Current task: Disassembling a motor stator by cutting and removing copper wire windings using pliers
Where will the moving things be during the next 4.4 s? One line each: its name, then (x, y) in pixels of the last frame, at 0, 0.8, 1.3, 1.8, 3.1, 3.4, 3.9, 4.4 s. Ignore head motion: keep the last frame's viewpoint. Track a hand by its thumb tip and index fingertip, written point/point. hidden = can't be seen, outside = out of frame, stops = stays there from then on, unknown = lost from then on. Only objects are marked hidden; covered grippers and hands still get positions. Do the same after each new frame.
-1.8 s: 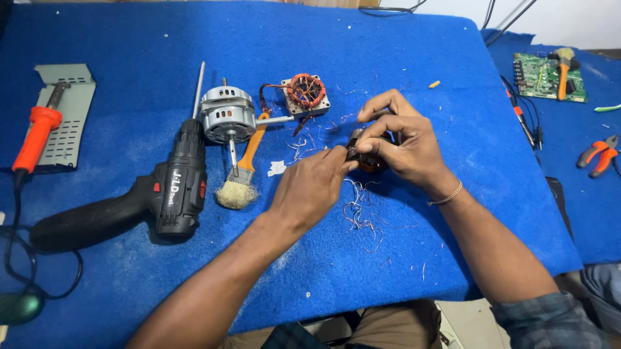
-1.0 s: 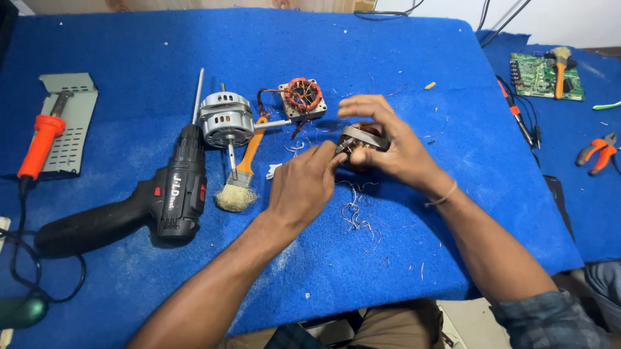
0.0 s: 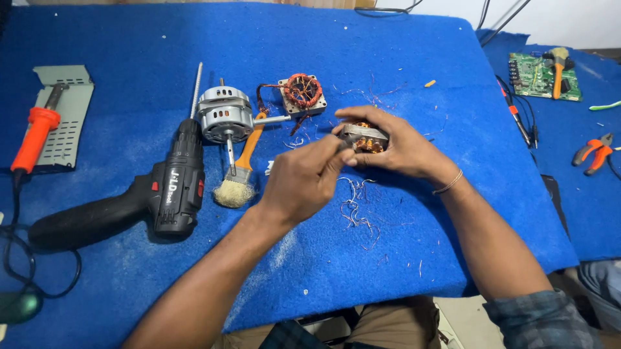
copper-wound motor stator: (365, 140) (361, 152) (364, 151) (359, 150) (364, 140) stops
orange-handled cutting pliers: (344, 144) (327, 150) stops
left hand: (350, 154)/(340, 161) (346, 152)/(337, 136) (343, 151)/(337, 141) (343, 149)/(336, 141) (340, 154)/(335, 139) (339, 155)/(335, 139) stops
right hand: (348, 164)/(336, 109) (360, 132)/(349, 129) (357, 126)/(353, 126) (359, 121)/(369, 127) (351, 161)/(345, 125) (352, 155)/(344, 122) (348, 154)/(343, 122) (345, 154)/(341, 124)

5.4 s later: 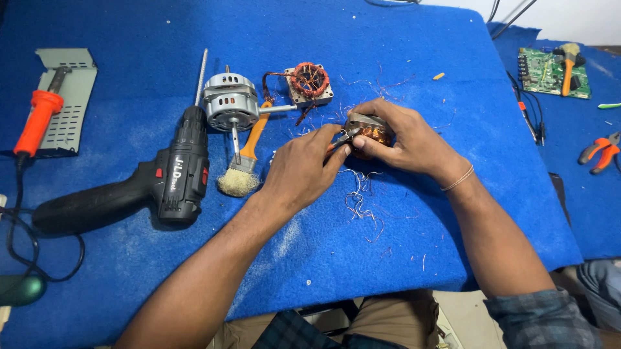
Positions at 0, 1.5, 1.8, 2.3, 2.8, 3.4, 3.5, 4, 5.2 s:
orange-handled cutting pliers: (340, 142) (339, 129) (342, 133) (342, 137) (342, 138) (342, 136) (342, 136) (340, 133) (338, 131)
left hand: (346, 148)/(342, 131) (346, 133)/(343, 127) (346, 137)/(343, 138) (347, 142)/(343, 139) (347, 141)/(342, 141) (345, 141)/(342, 141) (344, 140)/(342, 140) stops
right hand: (354, 142)/(350, 114) (352, 130)/(347, 117) (350, 139)/(347, 124) (351, 138)/(351, 123) (354, 139)/(359, 126) (357, 133)/(360, 124) (357, 133)/(360, 125) (357, 126)/(355, 120) (357, 122)/(352, 118)

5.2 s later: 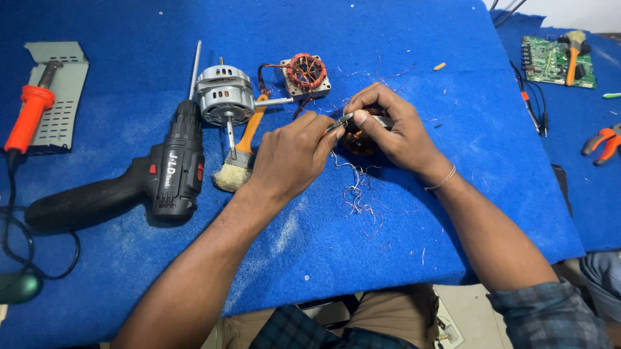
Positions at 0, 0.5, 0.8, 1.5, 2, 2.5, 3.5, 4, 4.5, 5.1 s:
right hand: (356, 114)/(350, 110) (360, 108)/(351, 110) (364, 106)/(350, 111) (360, 110)/(352, 110) (358, 109)/(355, 103) (361, 96)/(349, 98) (375, 93)/(349, 102) (359, 112)/(349, 105) (352, 118)/(347, 113) (354, 120)/(348, 112)

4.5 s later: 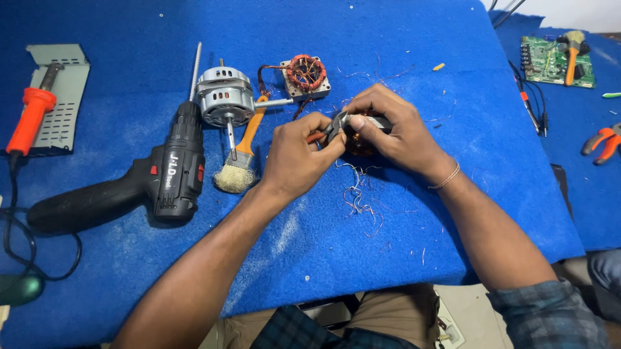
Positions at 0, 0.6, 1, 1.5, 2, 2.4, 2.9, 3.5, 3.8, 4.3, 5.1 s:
left hand: (344, 135)/(338, 137) (341, 134)/(338, 135) (334, 129)/(334, 128) (326, 108)/(336, 100) (331, 113)/(345, 111) (342, 125)/(345, 116) (343, 130)/(346, 119) (343, 132)/(346, 123) stops
right hand: (351, 119)/(345, 113) (352, 121)/(347, 113) (358, 108)/(352, 102) (347, 137)/(346, 110) (353, 116)/(351, 98) (351, 122)/(349, 101) stops

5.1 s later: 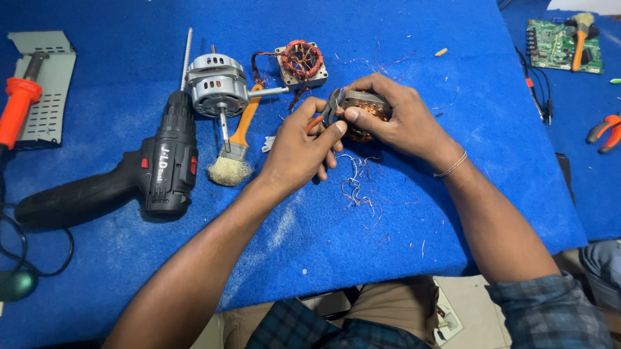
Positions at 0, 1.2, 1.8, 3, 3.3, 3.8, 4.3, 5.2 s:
copper-wound motor stator: (366, 112) (366, 116) (367, 120) (369, 129) (366, 115) (349, 114) (340, 108) (350, 126)
orange-handled cutting pliers: (326, 114) (322, 112) (318, 109) (319, 110) (319, 110) (313, 105) (315, 103) (310, 98)
left hand: (343, 125)/(343, 115) (337, 122)/(336, 131) (337, 120)/(336, 115) (338, 125)/(337, 127) (344, 115)/(342, 121) (350, 122)/(331, 116) (357, 135)/(327, 111) (339, 112)/(332, 97)
right hand: (347, 115)/(348, 92) (348, 126)/(342, 97) (346, 132)/(338, 103) (349, 152)/(338, 115) (350, 137)/(343, 98) (383, 97)/(346, 83) (353, 107)/(351, 72) (354, 100)/(339, 98)

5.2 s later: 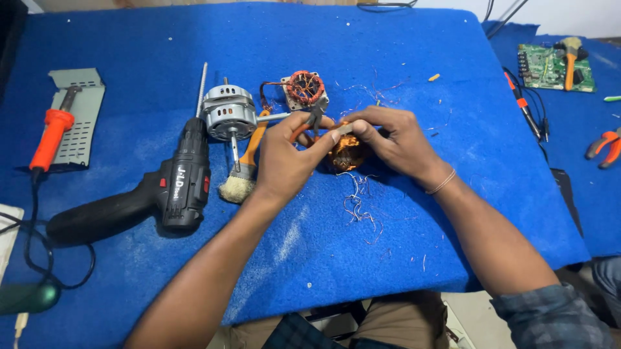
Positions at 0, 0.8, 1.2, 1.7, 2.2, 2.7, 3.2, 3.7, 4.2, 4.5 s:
orange-handled cutting pliers: (311, 122) (319, 126) (323, 127) stops
right hand: (352, 123)/(338, 122) (350, 140)/(354, 133) (361, 124)/(366, 129) (392, 82)/(390, 91) (370, 107)/(344, 128) (353, 123)/(335, 123) (340, 161)/(335, 124) (339, 160)/(335, 126) (339, 153)/(338, 123) (339, 153)/(340, 124)

